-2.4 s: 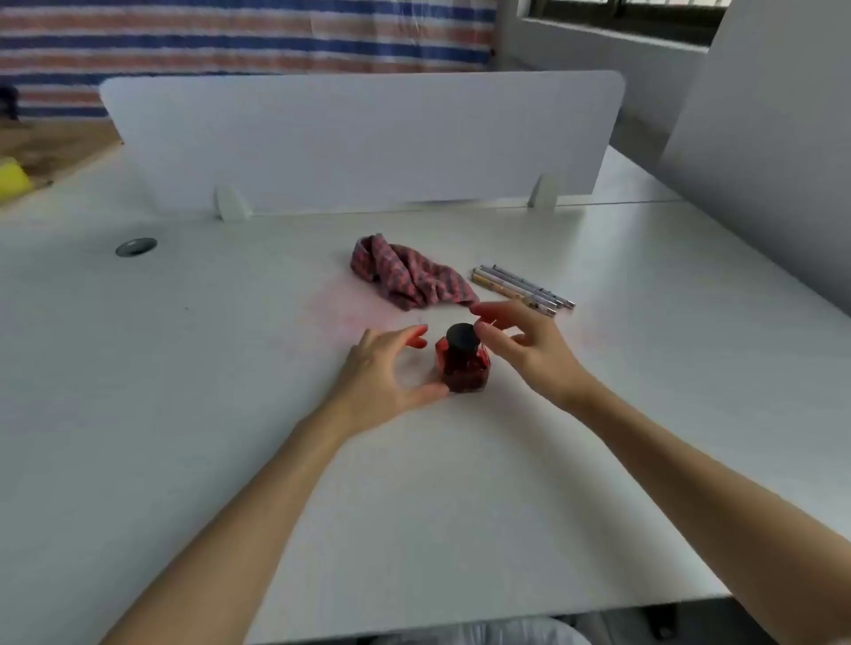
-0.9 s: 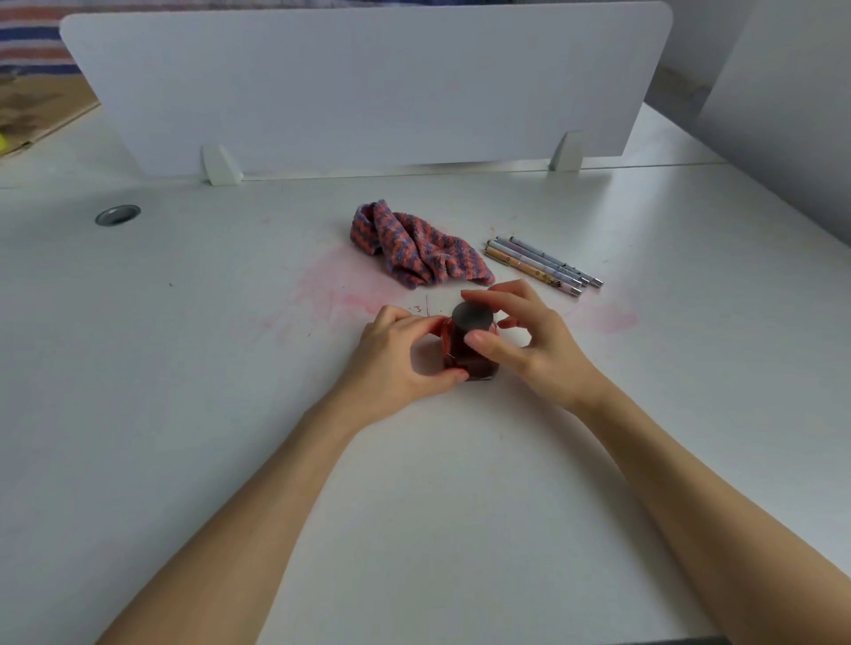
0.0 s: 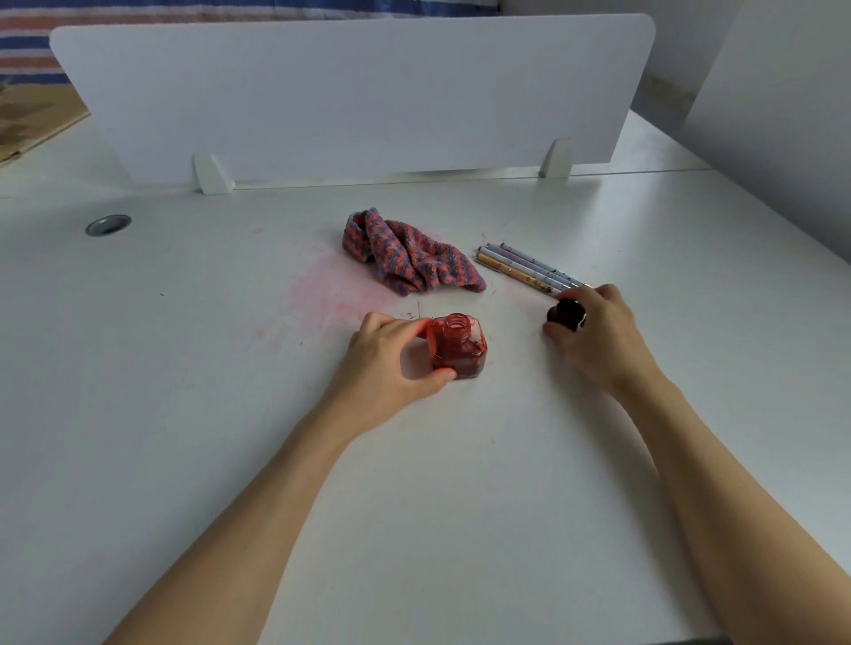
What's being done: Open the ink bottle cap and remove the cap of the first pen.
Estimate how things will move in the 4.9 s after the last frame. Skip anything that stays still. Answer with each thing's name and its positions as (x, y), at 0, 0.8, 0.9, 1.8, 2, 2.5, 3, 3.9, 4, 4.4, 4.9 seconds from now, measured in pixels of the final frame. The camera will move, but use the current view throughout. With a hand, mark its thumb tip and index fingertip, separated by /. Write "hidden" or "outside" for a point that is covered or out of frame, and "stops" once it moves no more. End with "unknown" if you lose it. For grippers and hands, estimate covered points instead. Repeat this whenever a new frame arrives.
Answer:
orange pen barrel: (539, 285) (516, 268) (520, 257) (472, 387) (470, 379) (468, 378) (475, 361) (484, 371) stops
orange pen cap: (495, 263) (487, 257) (489, 239) hidden hidden hidden hidden (322, 372) stops
left hand: (454, 369)/(441, 325) (451, 368)/(436, 319) (452, 365)/(431, 316) (451, 383)/(442, 380) (443, 382)/(447, 369) (454, 388)/(433, 379) (405, 379)/(375, 322) (446, 360)/(430, 364) stops
right hand: (547, 322)/(557, 295) (540, 270)/(547, 270) (538, 255)/(546, 259) (486, 384)/(484, 372) (493, 375)/(490, 376) (496, 369)/(491, 375) (510, 358)/(505, 362) (523, 333)/(507, 365) (522, 342)/(504, 343) (515, 347)/(499, 343) (513, 331)/(498, 343)

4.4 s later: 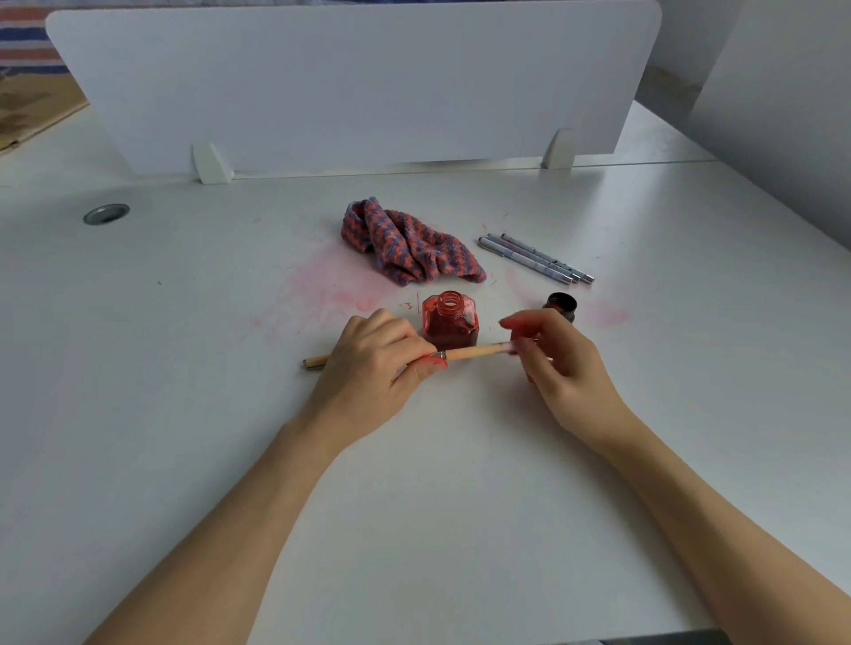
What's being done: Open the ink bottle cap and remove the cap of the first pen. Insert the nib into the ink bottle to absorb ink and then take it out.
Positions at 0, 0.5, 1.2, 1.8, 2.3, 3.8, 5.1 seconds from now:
orange pen barrel: (483, 350) (485, 356) (513, 323) (503, 325) stops
pen refill with metal nib: hidden hidden (455, 334) (469, 312) (478, 267) (466, 287) (468, 217)
left hand: (444, 348)/(429, 352) (443, 350)/(428, 352) (428, 337)/(416, 349) (452, 328)/(439, 312) (463, 339)/(432, 292) (465, 341)/(434, 292) (397, 230)/(384, 237)
right hand: (514, 336)/(498, 332) (513, 320)/(497, 332) (539, 324)/(539, 323) (498, 295)/(495, 294) (490, 248)/(488, 210) (474, 266)/(456, 251) (514, 206)/(507, 195)

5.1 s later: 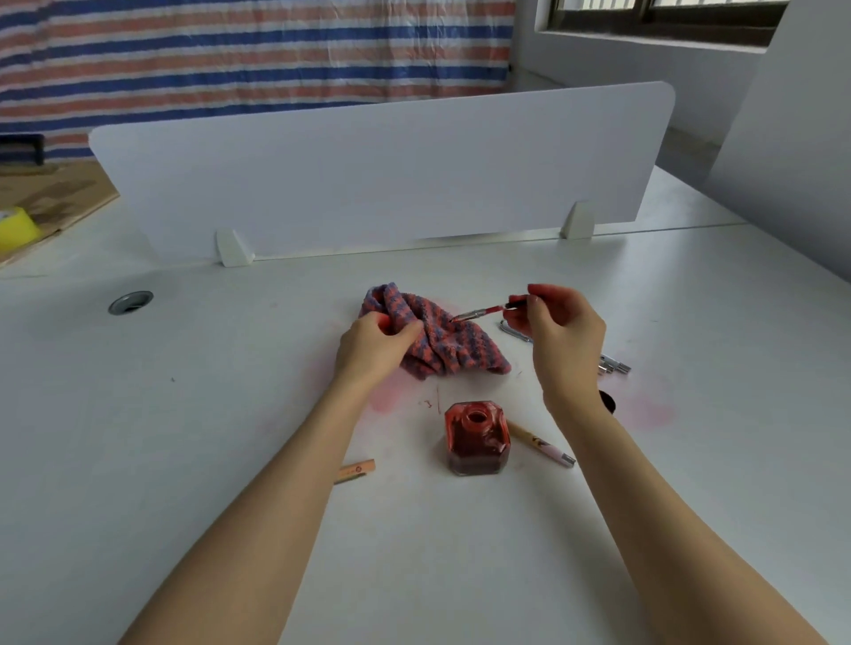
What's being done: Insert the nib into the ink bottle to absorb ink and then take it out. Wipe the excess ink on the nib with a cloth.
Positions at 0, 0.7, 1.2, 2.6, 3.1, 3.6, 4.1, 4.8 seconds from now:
pen refill with metal nib: (489, 310) (482, 314) (479, 326) (488, 330) (489, 332) (486, 330) (491, 321) (458, 311)
red and blue checked cloth: (433, 335) (453, 338) (457, 348) (457, 353) (448, 343) (456, 349) (449, 352) (417, 354)
left hand: (415, 319)/(401, 323) (447, 337)/(450, 306) (442, 336)/(437, 321) (441, 332)/(438, 333) (433, 313)/(432, 307) (454, 336)/(448, 325) (431, 304)/(431, 283) (436, 330)/(431, 323)
right hand: (538, 299)/(529, 288) (509, 303)/(499, 293) (490, 315)/(483, 317) (488, 329)/(485, 327) (492, 324)/(488, 325) (494, 314)/(491, 326) (501, 306)/(495, 321) (517, 411)/(524, 409)

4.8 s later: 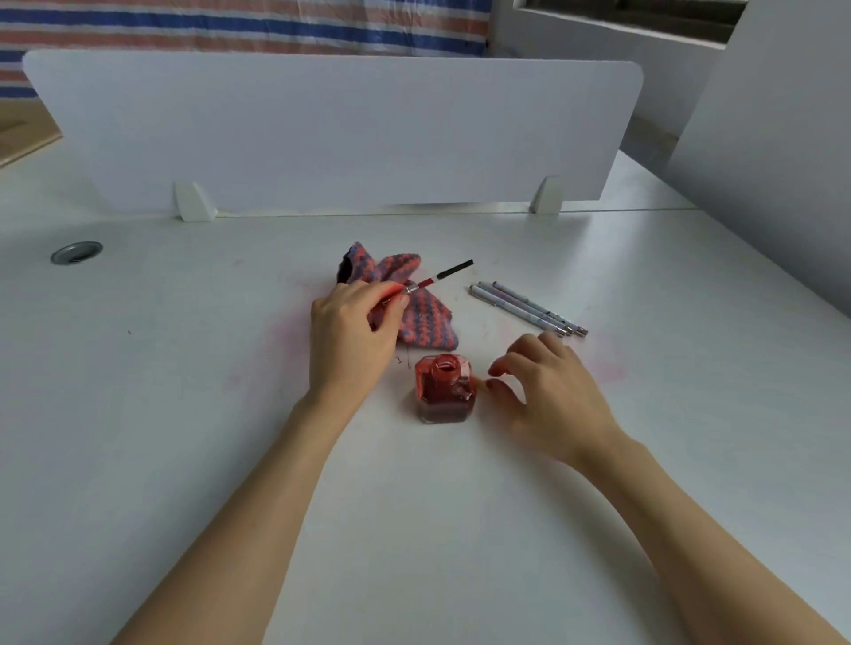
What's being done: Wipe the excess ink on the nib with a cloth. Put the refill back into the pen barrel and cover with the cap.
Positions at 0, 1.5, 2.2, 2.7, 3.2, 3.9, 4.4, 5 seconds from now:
orange pen barrel: (481, 383) (522, 390) (523, 392) (522, 391) (515, 398) (478, 423) (477, 432) (478, 433)
pen refill with metal nib: (431, 279) (435, 395) (436, 396) (436, 397) (436, 403) (429, 417) (417, 430) (421, 431)
left hand: (408, 298)/(403, 292) (399, 407)/(399, 389) (400, 408)/(400, 392) (399, 408)/(399, 392) (402, 411)/(402, 394) (415, 404)/(412, 397) (434, 437)/(416, 403) (433, 438)/(422, 411)
right hand: (487, 380)/(494, 379) (536, 395)/(527, 393) (536, 397)/(525, 390) (536, 394)/(524, 389) (528, 398)/(517, 391) (505, 409)/(491, 422) (506, 415)/(489, 423) (511, 414)/(491, 422)

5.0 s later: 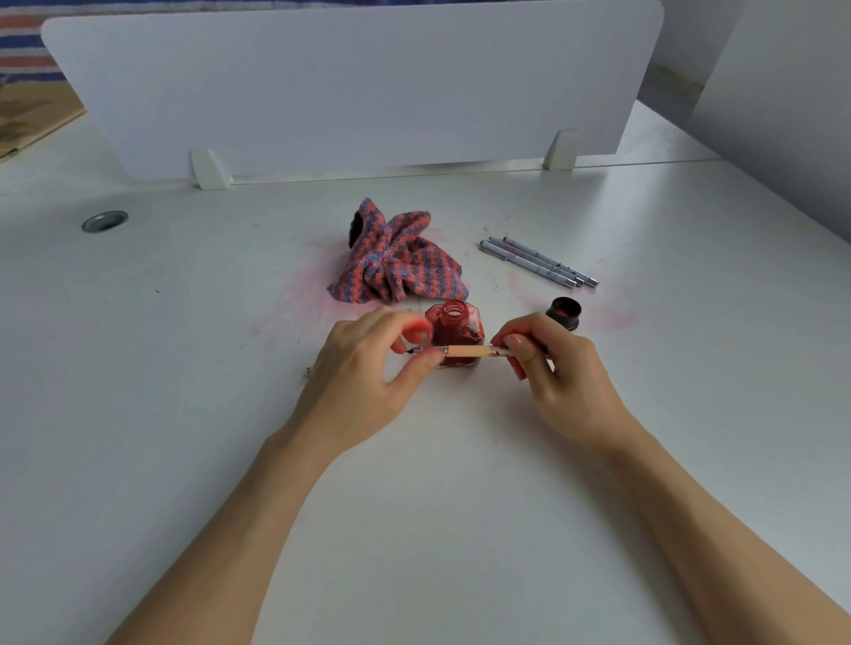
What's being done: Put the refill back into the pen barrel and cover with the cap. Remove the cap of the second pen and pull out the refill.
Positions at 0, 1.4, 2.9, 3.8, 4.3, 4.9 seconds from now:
orange pen barrel: (481, 351) (465, 360) (459, 353) (283, 283) (303, 298) (303, 298)
orange pen cap: (310, 371) hidden (403, 352) hidden hidden (257, 339)
light blue pen barrel: (549, 275) (549, 275) (549, 275) (549, 275) (552, 255) (463, 348)
light blue pen cap: (499, 253) (499, 253) (499, 253) (499, 253) (503, 226) hidden
left hand: (440, 353)/(431, 333) (416, 340)/(420, 328) (444, 368)/(435, 331) (261, 317)/(253, 305) (299, 310)/(273, 283) (444, 349)/(453, 336)
right hand: (512, 333)/(494, 344) (488, 351)/(481, 356) (482, 343)/(479, 353) (567, 275)/(561, 272) (584, 261)/(577, 263) (488, 344)/(478, 338)

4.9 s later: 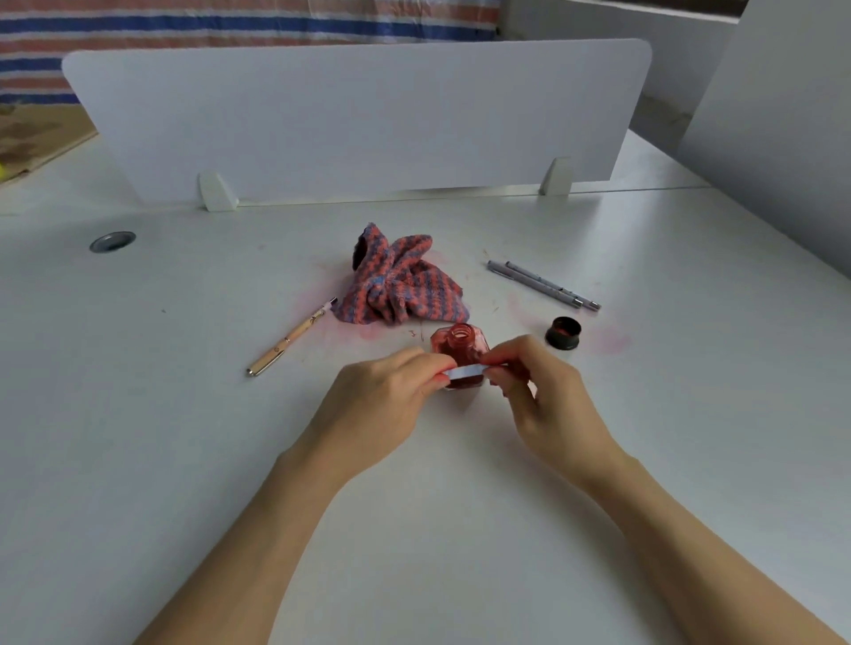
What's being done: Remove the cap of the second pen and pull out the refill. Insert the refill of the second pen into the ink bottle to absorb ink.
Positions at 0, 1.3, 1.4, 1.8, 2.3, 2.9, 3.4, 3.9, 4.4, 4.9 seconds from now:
light blue pen barrel: (467, 371) (468, 362) (466, 359) (473, 366) (476, 370) (475, 366) (546, 312) (506, 359) stops
pen refill with metal nib: hidden hidden hidden hidden hidden hidden (440, 342) (470, 352) (482, 361) (513, 313)
left hand: (447, 371)/(456, 359) (423, 355)/(413, 369) (421, 354)/(411, 371) (426, 361)/(414, 372) (430, 366)/(417, 374) (423, 365)/(413, 372) (407, 353)/(403, 371) (432, 362)/(426, 380) (461, 378)/(450, 379) (460, 368)/(429, 332)
right hand: (490, 367)/(480, 361) (505, 352)/(503, 358) (501, 356)/(499, 351) (508, 356)/(489, 339) (513, 333)/(497, 364) (510, 336)/(492, 347) (582, 316)/(567, 308) (508, 341)/(498, 325) (499, 336)/(508, 338) (541, 293)/(546, 276)

